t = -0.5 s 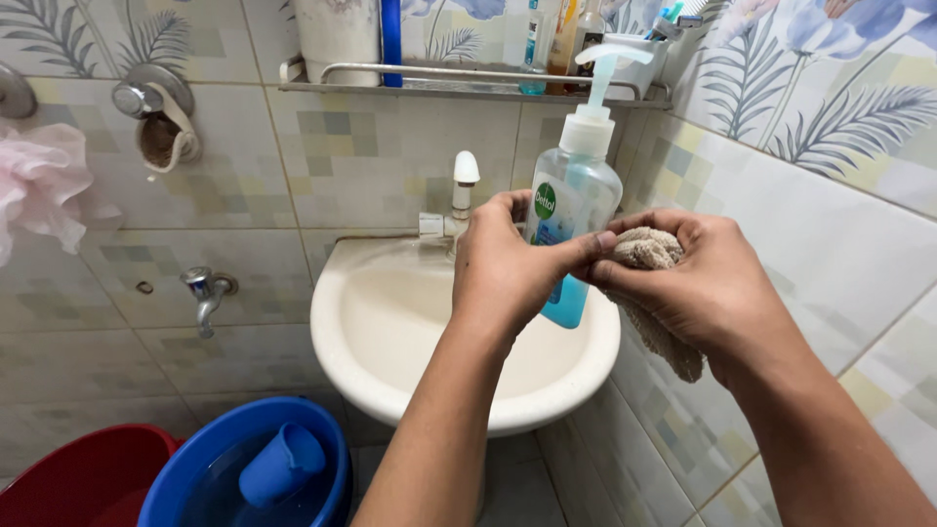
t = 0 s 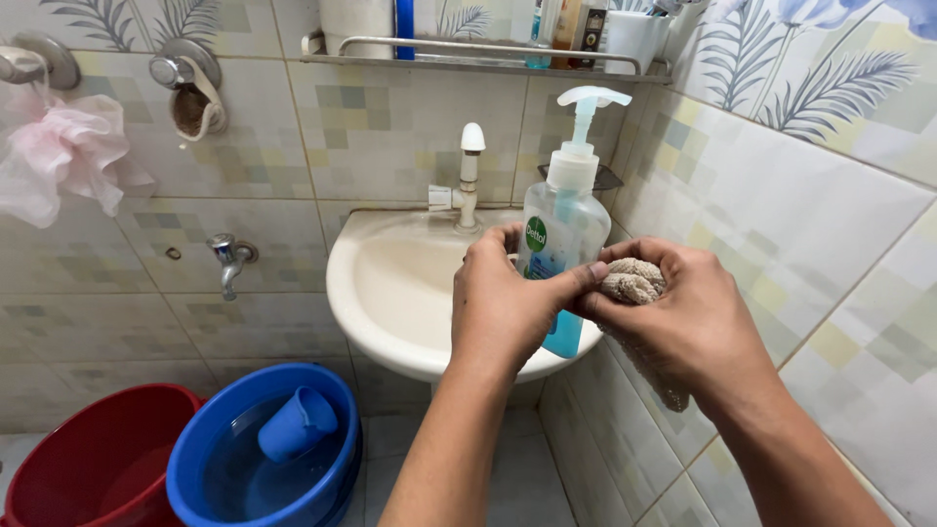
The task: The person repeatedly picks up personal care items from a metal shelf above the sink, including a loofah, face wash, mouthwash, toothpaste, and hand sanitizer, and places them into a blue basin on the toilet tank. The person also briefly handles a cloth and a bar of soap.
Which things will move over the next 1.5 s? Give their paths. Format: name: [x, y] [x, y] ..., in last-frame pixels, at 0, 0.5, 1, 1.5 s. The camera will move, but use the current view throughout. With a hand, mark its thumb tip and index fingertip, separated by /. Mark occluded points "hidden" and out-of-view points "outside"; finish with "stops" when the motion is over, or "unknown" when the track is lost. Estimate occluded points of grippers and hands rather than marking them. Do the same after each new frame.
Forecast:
Dettol pump bottle with blue liquid: [564, 242] [547, 277] [489, 321] [419, 372]
beige knitted cloth: [635, 300] [627, 333] [589, 364] [526, 395]
left hand: [602, 269]/[527, 238] [588, 309]/[507, 270] [499, 337]/[438, 321] [404, 401]/[350, 372]
right hand: [585, 296]/[604, 280] [568, 326]/[586, 313] [517, 365]/[532, 340] [456, 406]/[472, 380]

